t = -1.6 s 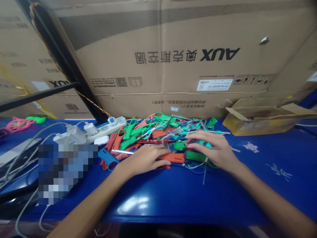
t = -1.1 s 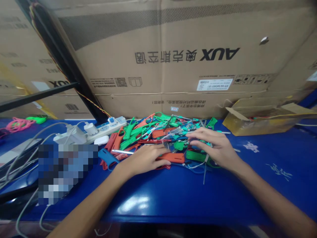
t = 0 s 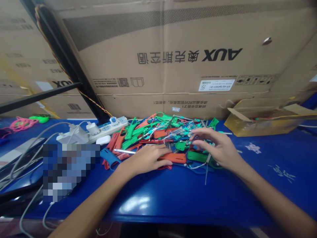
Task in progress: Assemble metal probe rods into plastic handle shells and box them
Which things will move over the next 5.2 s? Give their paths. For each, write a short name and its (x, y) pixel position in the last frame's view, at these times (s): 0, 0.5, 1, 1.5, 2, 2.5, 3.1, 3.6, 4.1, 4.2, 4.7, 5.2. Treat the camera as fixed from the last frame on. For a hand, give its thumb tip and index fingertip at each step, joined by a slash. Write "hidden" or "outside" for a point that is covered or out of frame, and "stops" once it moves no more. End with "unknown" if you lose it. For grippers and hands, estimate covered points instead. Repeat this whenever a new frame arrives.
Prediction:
orange lighter with metal rod and green collar: (167, 157) (167, 157) (168, 157) (167, 157) (167, 156) (168, 155) (178, 150) (183, 152) (181, 150) (184, 149) (179, 144) (182, 140)
left hand: (172, 163)/(174, 155) (173, 163)/(174, 155) (173, 164)/(174, 155) (173, 163)/(171, 154) (172, 163)/(173, 153) (172, 161)/(171, 151) (175, 155)/(176, 143) (178, 157)/(184, 147) (176, 152)/(182, 145) (177, 153)/(186, 146) (187, 176)/(198, 173) (185, 173)/(193, 171)
right hand: (194, 141)/(189, 135) (196, 142)/(189, 138) (195, 141)/(184, 131) (196, 145)/(190, 143) (192, 140)/(190, 134) (202, 136)/(202, 129) (179, 156)/(186, 153) (179, 153)/(182, 156) (178, 150)/(180, 159) (180, 148)/(182, 159) (186, 145)/(182, 151) (189, 142)/(184, 147)

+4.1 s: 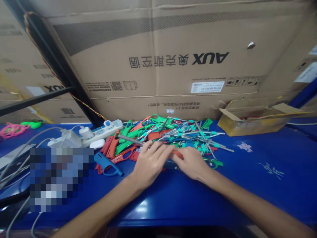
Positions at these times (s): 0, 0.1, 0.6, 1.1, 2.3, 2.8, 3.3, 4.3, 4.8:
orange lighter with metal rod and green collar: (174, 152) (177, 151) (172, 146) (175, 142) hidden hidden (253, 118) hidden hidden
left hand: (169, 155)/(174, 147) (170, 155)/(177, 148) (179, 178)/(190, 175) (177, 175)/(186, 173) (170, 165)/(178, 165) (169, 163)/(176, 165) (169, 165)/(175, 168) (162, 155)/(163, 156) (164, 157)/(163, 158)
right hand: (171, 152)/(174, 161) (173, 150)/(176, 161) (179, 146)/(176, 152) (182, 144)/(177, 149) unknown

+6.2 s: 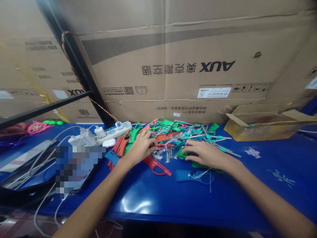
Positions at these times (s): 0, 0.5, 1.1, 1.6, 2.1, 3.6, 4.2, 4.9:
orange-red handle shell: (148, 127) (148, 127) (148, 127) (148, 127) (148, 127) (149, 125) (156, 143) (171, 189)
green plastic handle: hidden (194, 148) (201, 134) (209, 126) (206, 131) hidden hidden hidden
left hand: (158, 148)/(156, 146) (161, 144)/(159, 143) (167, 146)/(170, 142) (183, 168)/(186, 160) (173, 151)/(175, 152) (156, 132)/(155, 128) (164, 130)/(165, 134) (177, 185)/(171, 202)
right hand: (186, 159)/(183, 156) (191, 152)/(189, 151) (198, 133)/(207, 135) (207, 123)/(215, 127) (201, 128)/(203, 131) (187, 142)/(185, 142) (187, 140)/(185, 140) (194, 184)/(193, 175)

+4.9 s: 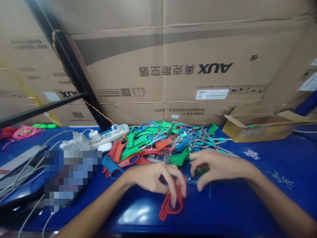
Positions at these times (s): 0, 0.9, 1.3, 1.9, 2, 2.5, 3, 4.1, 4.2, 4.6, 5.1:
orange-red handle shell: (172, 197) (179, 190) (177, 187) (177, 187) (177, 187) (177, 187) (177, 187) (188, 176) (188, 175) (187, 176) (185, 175)
metal probe rod with wires: hidden hidden hidden hidden hidden hidden hidden (160, 144) (162, 147) (161, 174) (161, 176)
blue handle shell: (193, 178) (190, 170) (189, 168) (188, 161) (188, 161) (188, 161) hidden hidden hidden hidden hidden
green handle shell: (204, 170) hidden hidden (212, 164) (212, 164) (212, 164) hidden hidden hidden hidden hidden
left hand: (178, 193)/(173, 212) (170, 193)/(189, 205) (182, 171)/(188, 178) (169, 153)/(173, 152) (170, 154)/(174, 153) (170, 154)/(174, 155) (181, 163)/(186, 151) (164, 147)/(168, 142) (166, 151)/(169, 146) (169, 176)/(167, 176) (168, 180)/(167, 178)
right hand: (195, 190)/(194, 180) (191, 174)/(195, 172) (193, 168)/(197, 167) (198, 139)/(206, 146) (206, 133)/(214, 141) (209, 135)/(217, 143) (185, 153)/(186, 154) (196, 180)/(199, 176) (200, 175)/(203, 170) (200, 189)/(195, 179) (197, 193)/(199, 185)

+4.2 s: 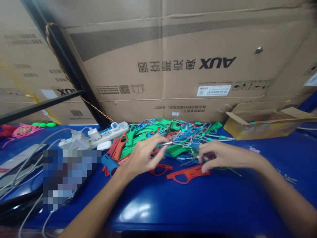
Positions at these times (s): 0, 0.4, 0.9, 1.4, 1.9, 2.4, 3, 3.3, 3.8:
metal probe rod with wires: (161, 145) (160, 172) (161, 175) (162, 170) (161, 170) (162, 169) (152, 176) (153, 177) (158, 172)
left hand: (166, 149)/(169, 144) (169, 174)/(167, 174) (168, 178)/(167, 176) (169, 176)/(166, 170) (170, 176)/(168, 170) (170, 177)/(166, 170) (168, 172)/(168, 172) (168, 179)/(166, 174) (169, 173)/(168, 171)
right hand: (201, 173)/(203, 168) (200, 187)/(196, 177) (197, 191)/(200, 183) (195, 193)/(199, 185) (192, 198)/(197, 190) (192, 177)/(194, 176) (191, 174)/(196, 174) (192, 174)/(196, 174) (195, 179)/(198, 176)

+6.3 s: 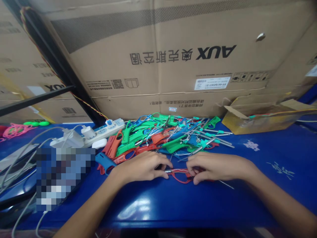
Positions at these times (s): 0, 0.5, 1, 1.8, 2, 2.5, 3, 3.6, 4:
left hand: (171, 179)/(175, 171) (171, 180)/(169, 175) (170, 176)/(169, 173) (169, 175)/(166, 170) stops
right hand: (194, 184)/(197, 181) (195, 186)/(198, 180) (195, 184)/(198, 180) (191, 173)/(196, 172) (190, 176)/(195, 173) (188, 178)/(192, 176) (190, 177)/(193, 174) (188, 170)/(194, 171) (188, 170)/(184, 167)

